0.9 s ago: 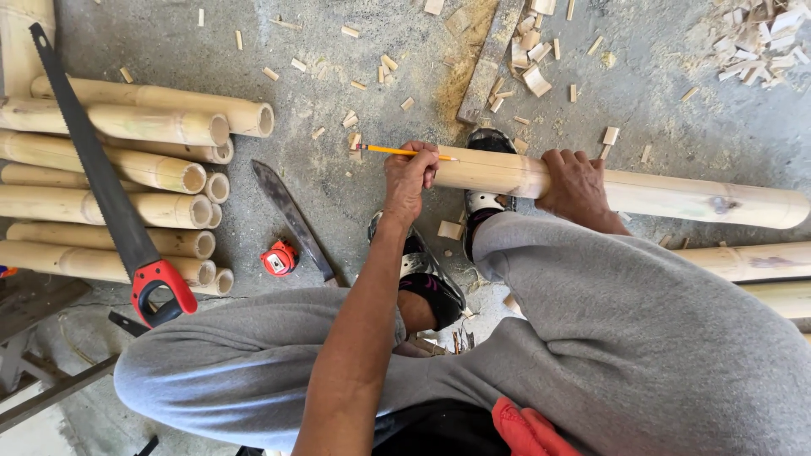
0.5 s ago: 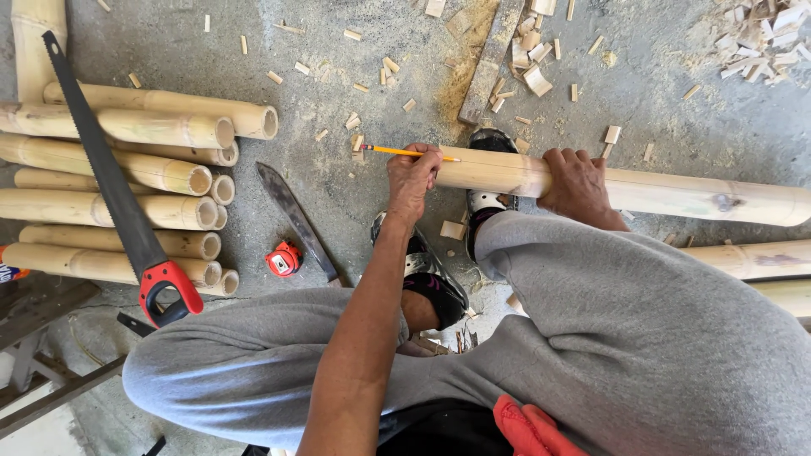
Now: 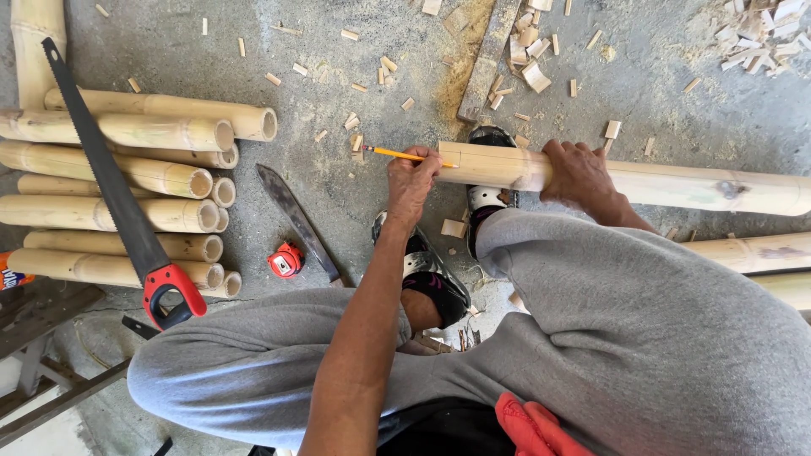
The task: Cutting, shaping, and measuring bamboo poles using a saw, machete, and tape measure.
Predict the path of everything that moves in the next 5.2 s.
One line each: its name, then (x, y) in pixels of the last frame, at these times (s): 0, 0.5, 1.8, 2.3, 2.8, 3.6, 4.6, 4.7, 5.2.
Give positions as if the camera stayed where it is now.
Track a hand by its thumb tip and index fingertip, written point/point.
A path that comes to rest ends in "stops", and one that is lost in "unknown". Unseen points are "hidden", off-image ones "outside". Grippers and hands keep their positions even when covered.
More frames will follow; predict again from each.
yellow pencil: (411, 156) (404, 160) (393, 161) (395, 160) (394, 185) (390, 159) (388, 167) (386, 166) (392, 181)
long pale bamboo pole: (626, 182) (626, 185) (620, 174) (615, 168) (615, 161) (601, 178) (602, 175) (602, 174) (614, 161)
left hand: (439, 158)/(439, 159) (430, 160)/(430, 160) (421, 159)/(420, 160) (425, 160)/(425, 160) (420, 184)/(421, 185) (419, 156)/(418, 160) (414, 165)/(413, 164) (415, 165)/(414, 164) (418, 181)/(418, 179)
right hand: (546, 199)/(545, 159) (533, 202)/(535, 160) (530, 201)/(526, 159) (529, 201)/(521, 159) (527, 183)/(526, 142) (520, 203)/(515, 160) (516, 197)/(518, 159) (517, 196)/(518, 159) (512, 189)/(518, 145)

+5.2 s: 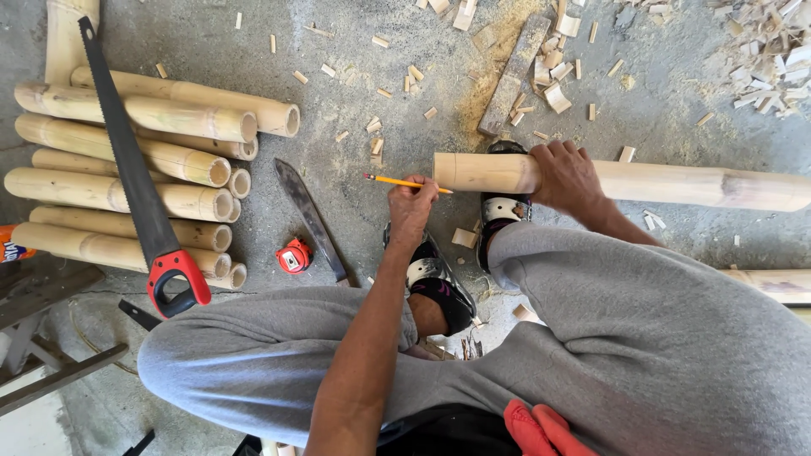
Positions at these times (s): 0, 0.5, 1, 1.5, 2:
yellow pencil: (408, 184) (404, 172) (408, 186) (408, 186) (392, 203)
left hand: (434, 186)/(434, 184) (433, 174)/(432, 173) (434, 187)/(435, 186) (435, 186)/(436, 185) (417, 203)/(418, 203)
right hand: (524, 202)/(532, 159) (526, 206)/(530, 170) (529, 206)/(530, 169) (533, 209)/(528, 170) (600, 205)/(585, 164)

